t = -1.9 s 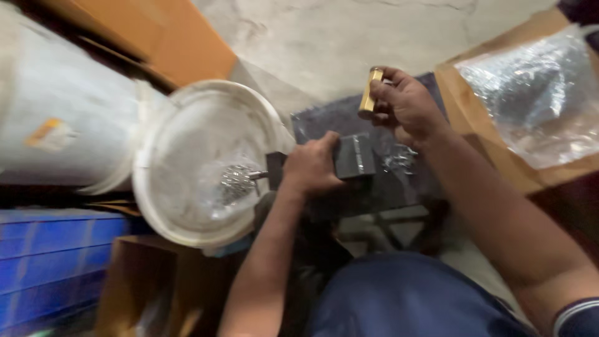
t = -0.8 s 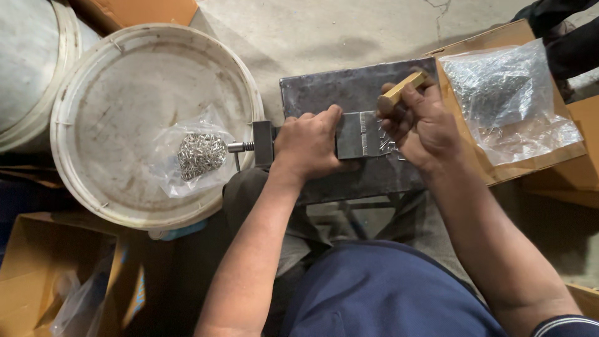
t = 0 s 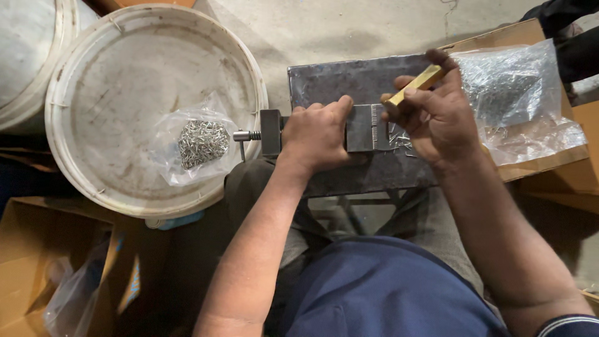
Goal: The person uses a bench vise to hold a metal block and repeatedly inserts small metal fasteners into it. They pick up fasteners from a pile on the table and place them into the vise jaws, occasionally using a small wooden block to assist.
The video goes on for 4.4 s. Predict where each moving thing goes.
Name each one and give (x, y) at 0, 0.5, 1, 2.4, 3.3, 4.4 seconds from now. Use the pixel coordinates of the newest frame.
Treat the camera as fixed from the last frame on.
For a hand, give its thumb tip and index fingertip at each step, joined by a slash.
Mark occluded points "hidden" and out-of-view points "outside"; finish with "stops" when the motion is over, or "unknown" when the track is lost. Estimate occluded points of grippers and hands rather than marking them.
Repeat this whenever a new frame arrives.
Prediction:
brass hexagonal bar: (413, 87) (404, 90) (398, 102) (404, 119) (401, 137) (430, 126)
left hand: (366, 142)/(347, 111) (358, 152)/(353, 114) (356, 147)/(358, 112) (370, 154)/(358, 114) (375, 155)/(356, 116) (367, 156)/(356, 117)
right hand: (414, 87)/(432, 54) (394, 93)/(413, 70) (393, 95)/(412, 71) (396, 123)/(413, 97) (396, 149)/(408, 127) (419, 135)/(445, 112)

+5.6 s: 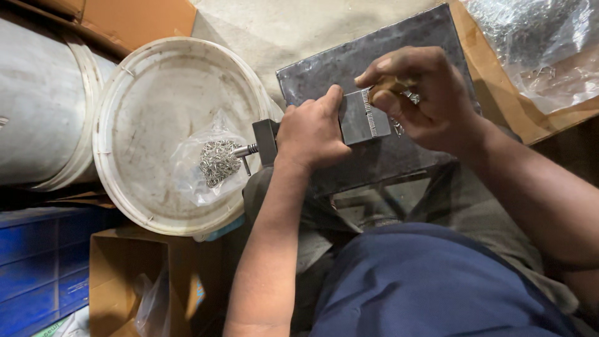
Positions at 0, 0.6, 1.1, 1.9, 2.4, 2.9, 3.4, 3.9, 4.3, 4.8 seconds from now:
brass hexagonal bar: (388, 89) (373, 84) (384, 51) (365, 66) (354, 76) stops
steel vise screw handle: (241, 153) (241, 153) (241, 153) hidden hidden hidden (240, 137) (240, 132) (237, 134) (245, 144)
left hand: (344, 139)/(337, 106) (343, 141)/(336, 104) (343, 139)/(335, 92) unknown
right hand: (377, 100)/(390, 68) (360, 87)/(369, 60) (352, 63)/(356, 26) (305, 69)/(312, 61) (298, 118)/(325, 98) (303, 113)/(331, 97) (310, 109)/(336, 94) (310, 108)/(334, 92) (319, 104)/(337, 91) (388, 86)/(373, 71)

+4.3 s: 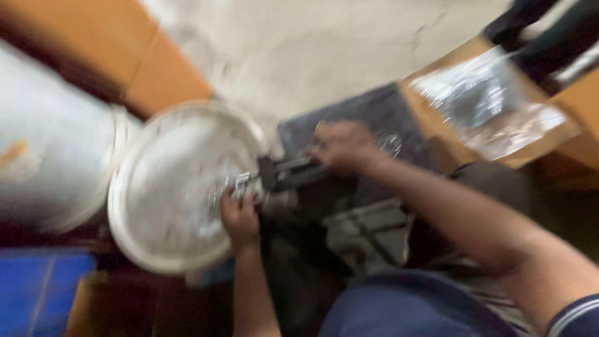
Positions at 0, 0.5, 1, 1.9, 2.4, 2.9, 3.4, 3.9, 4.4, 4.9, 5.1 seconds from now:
bunch of small metal pins: (342, 150) (342, 150) (342, 162) (355, 192) (364, 194) (297, 224) (219, 197) hidden hidden hidden hidden
left hand: (249, 195)/(240, 188) (332, 193)/(352, 192) (343, 180)/(364, 170) (352, 179)/(364, 173) (355, 180)/(363, 179) (283, 204)/(290, 207) (218, 188)/(220, 196) (216, 189)/(216, 186) (202, 217)/(209, 228) (395, 206)/(379, 218) (363, 210)/(351, 220)
right hand: (309, 153)/(323, 145) (359, 137)/(347, 128) (364, 154)/(347, 143) (417, 185)/(416, 177) (413, 188)/(413, 179) (419, 181)/(419, 173) unknown

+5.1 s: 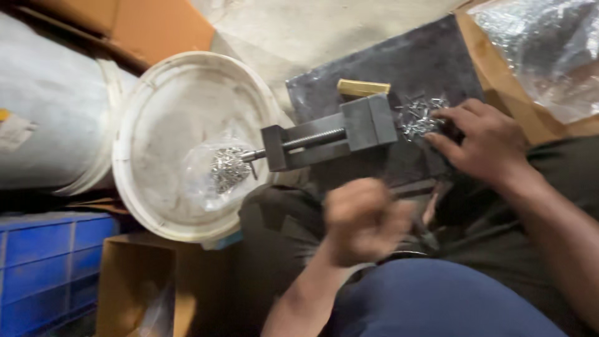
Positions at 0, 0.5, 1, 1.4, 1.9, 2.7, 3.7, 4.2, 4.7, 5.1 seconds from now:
small bent metal pin: hidden hidden hidden hidden hidden hidden (430, 138) (426, 148) (422, 147) (379, 104)
left hand: (392, 201)/(375, 212) (237, 154)/(247, 156) (247, 155)/(233, 141) (238, 162)/(240, 157) (246, 170)/(242, 170) (416, 175)/(407, 159) (437, 147)/(432, 140) (431, 154)/(435, 150) (420, 157)/(430, 161) (427, 154)/(439, 153)
right hand: (427, 136)/(434, 115) (429, 131)/(432, 127) (429, 133)/(432, 127) (428, 135)/(433, 127) (428, 133)/(432, 127) (431, 119)/(436, 114) (440, 145)/(438, 137) (437, 157)/(435, 146) (433, 152)/(432, 144) (390, 111)/(391, 103)

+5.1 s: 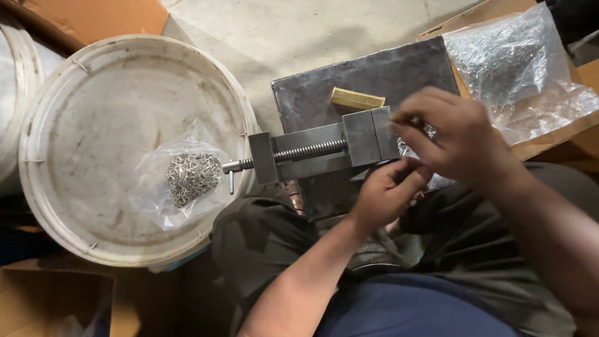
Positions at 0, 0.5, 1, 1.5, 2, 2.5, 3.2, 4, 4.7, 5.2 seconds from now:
small bent metal pin: (390, 120) (373, 123) stops
small bent metal pin: hidden hidden hidden (419, 115) (422, 162) (376, 124) stops
left hand: (423, 174)/(433, 173) (422, 173)/(431, 172) (421, 178)/(426, 177) (424, 177)/(428, 170) (418, 172)/(429, 172) (420, 173)/(430, 175) (420, 179)/(425, 177) (420, 180)/(424, 179) (389, 152)/(440, 165) (398, 163)/(428, 173)
right hand: (400, 128)/(402, 119) (397, 116)/(393, 108) (418, 118)/(422, 111) (421, 120)/(424, 117) (434, 164)/(427, 154) (382, 127)/(387, 120) (413, 125)/(417, 115) (392, 127)/(396, 119) (431, 183)/(435, 172) (432, 168)/(439, 167)

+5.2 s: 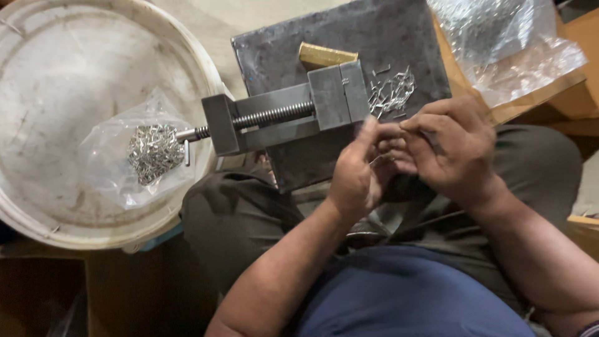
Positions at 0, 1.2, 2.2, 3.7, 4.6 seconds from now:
small bent metal pin: (401, 125) (341, 70) (339, 82) stops
left hand: (369, 123)/(400, 132) (350, 122)/(383, 124) (310, 126)/(381, 123) (335, 119)/(380, 125) (315, 123)/(381, 124)
right hand: (403, 126)/(409, 123) (352, 69)/(354, 61) (391, 155)/(397, 145) (347, 75)/(354, 65) (369, 168)/(360, 155)

